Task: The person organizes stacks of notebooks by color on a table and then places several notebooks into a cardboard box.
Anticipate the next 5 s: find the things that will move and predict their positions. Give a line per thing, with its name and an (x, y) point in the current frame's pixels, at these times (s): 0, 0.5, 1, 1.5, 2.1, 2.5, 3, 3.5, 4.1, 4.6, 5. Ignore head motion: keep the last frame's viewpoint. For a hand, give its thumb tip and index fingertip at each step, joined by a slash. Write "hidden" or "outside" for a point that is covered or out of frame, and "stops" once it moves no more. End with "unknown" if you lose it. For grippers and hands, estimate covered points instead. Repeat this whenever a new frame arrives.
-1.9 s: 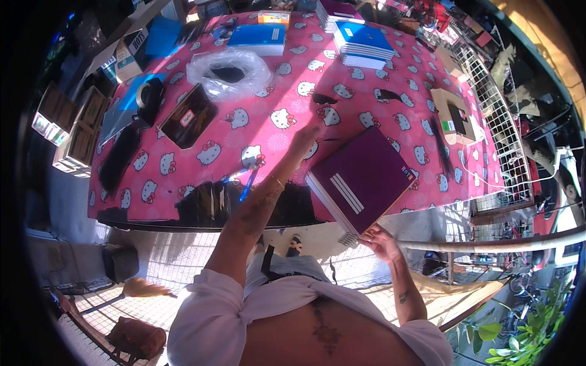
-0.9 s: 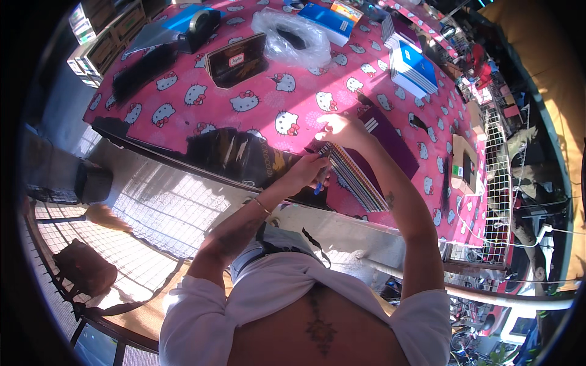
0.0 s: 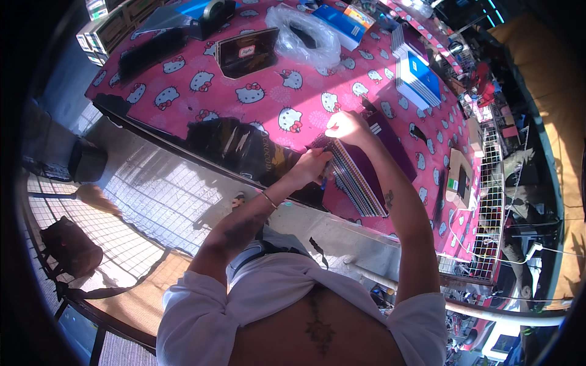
blue-handled pliers: (325, 174) (323, 176) (325, 176) (321, 177) (319, 184) (320, 177) (322, 187) (321, 175) (320, 177) (324, 184) (323, 177)
left hand: (330, 153)/(331, 163) (331, 161)/(331, 171) (332, 157)/(332, 166) (327, 158)/(327, 169) (328, 164)/(328, 175) (325, 157)/(326, 171) (329, 163)/(329, 175) (325, 158)/(325, 169) stops
right hand: (329, 132)/(332, 126) (326, 131)/(329, 124) (328, 136)/(330, 129) (320, 124)/(326, 118) (322, 127)/(327, 122) (323, 139)/(332, 135) (320, 131)/(329, 125) (319, 139)/(328, 135) (318, 139)/(329, 138) (317, 142)/(324, 137) (317, 143)/(325, 138)

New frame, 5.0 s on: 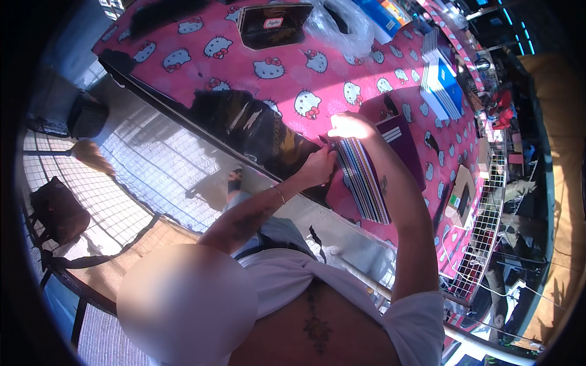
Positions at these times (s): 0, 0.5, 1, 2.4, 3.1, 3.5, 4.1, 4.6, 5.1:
upper bundle of purple-and-blue spiral notebooks: (388, 162) (387, 159) (385, 155) (394, 156) (412, 157) (412, 157) (395, 165) (395, 163) (391, 163)
blue-handled pliers: (329, 169) (325, 174) (320, 177) (316, 176) (259, 135) (308, 145) (317, 149) (326, 152) (322, 165)
left hand: (333, 153)/(331, 161) (332, 152)/(330, 162) (327, 155)/(326, 166) (325, 158)/(323, 170) (265, 120)/(268, 125) (311, 135)/(313, 135) (321, 153)/(319, 150) (329, 151)/(328, 146) (327, 150)/(328, 152)
right hand: (328, 133)/(336, 128) (326, 133)/(334, 130) (318, 134)/(327, 133) (319, 130)/(323, 129) (372, 24)/(364, 30) (352, 133)/(358, 102) (343, 147)/(351, 129) (344, 147)/(352, 131) (349, 146)/(353, 132)

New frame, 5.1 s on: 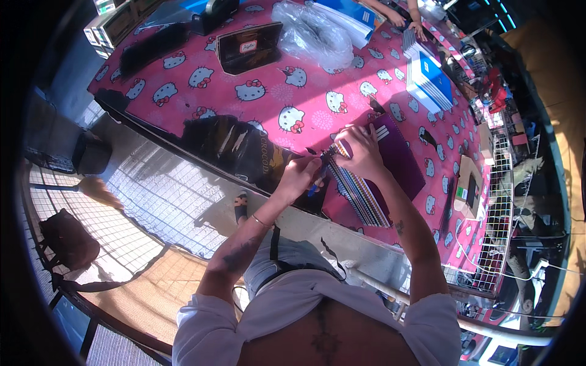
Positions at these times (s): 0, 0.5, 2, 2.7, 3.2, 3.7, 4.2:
blue-handled pliers: (316, 177) (315, 176) (316, 164) (311, 174) (310, 179) stops

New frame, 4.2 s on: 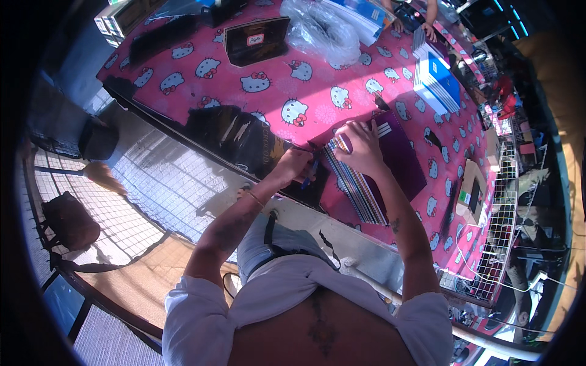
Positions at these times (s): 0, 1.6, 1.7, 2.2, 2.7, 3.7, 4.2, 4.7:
blue-handled pliers: (310, 172) (306, 172) (306, 172) (307, 170) (312, 156) (278, 124) (260, 107) (260, 107)
left hand: (311, 153)/(313, 162) (309, 155)/(311, 164) (309, 154)/(311, 163) (308, 152)/(309, 160) (313, 159)/(308, 155) (370, 91)/(365, 69) (424, 87)/(402, 77) (419, 84)/(411, 83)
right hand: (339, 149)/(342, 134) (340, 147)/(342, 134) (340, 146)/(342, 134) (339, 146)/(341, 133) (336, 149)/(339, 131) (436, 134)/(432, 134) (441, 109)/(437, 112) (437, 108)/(436, 108)

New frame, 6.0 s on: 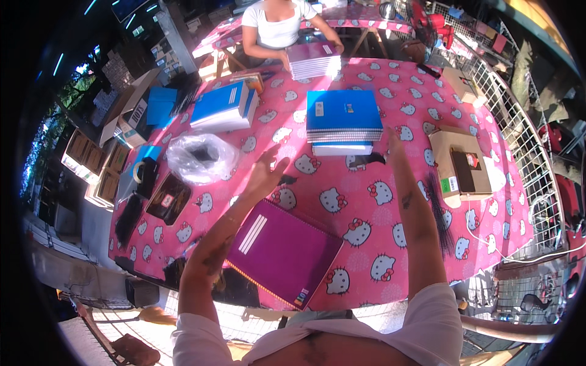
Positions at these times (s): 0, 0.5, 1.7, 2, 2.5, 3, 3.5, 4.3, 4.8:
upper bundle of purple-and-blue spiral notebooks: (286, 253) (286, 253) (284, 246) (283, 244) (264, 273) (272, 262) (282, 257) (350, 88) (347, 105)
stack of blue spiral notebooks: (343, 117) (346, 113) (340, 137) stops
left hand: (288, 159)/(278, 145) (311, 117)/(314, 118) (278, 289)/(294, 274) (282, 282)/(292, 277) (239, 252)/(232, 221) (251, 252)/(250, 222) (262, 258)/(260, 236) (327, 93)/(306, 90) (311, 81)/(296, 91)
right hand: (387, 125)/(383, 129) (380, 115)/(376, 116) (311, 221)/(311, 212) (316, 218)/(320, 210) (303, 272)/(341, 217) (298, 277)/(332, 241) (305, 275)/(331, 246) (366, 81)/(369, 89) (381, 81)/(384, 96)

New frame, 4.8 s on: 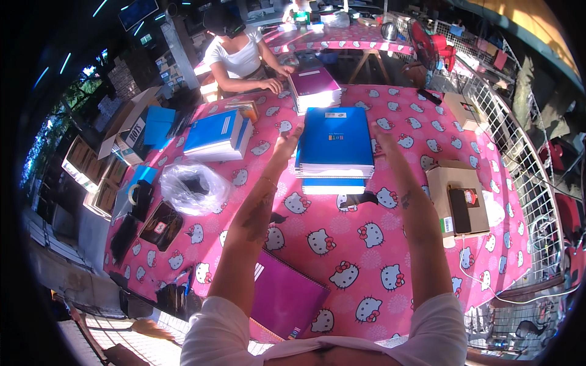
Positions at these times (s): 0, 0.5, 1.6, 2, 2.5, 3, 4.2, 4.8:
lower bundle of purple-and-blue spiral notebooks: (282, 297) (285, 289) (281, 299) (274, 304) (284, 299) (331, 116) (311, 143) (311, 143)
left hand: (301, 126)/(288, 134) (276, 348)/(284, 333) (251, 311)/(237, 277) (272, 344)/(269, 305) (259, 330)/(249, 299) (293, 104)/(297, 113) (193, 321)/(190, 317) (154, 328)/(152, 323)
right hand: (372, 124)/(375, 137) (295, 273)/(301, 253) (293, 322)/(322, 284) (287, 323)/(312, 287) (295, 319)/(314, 285) (391, 121)/(381, 125) (224, 285)/(226, 279) (158, 230)/(153, 225)

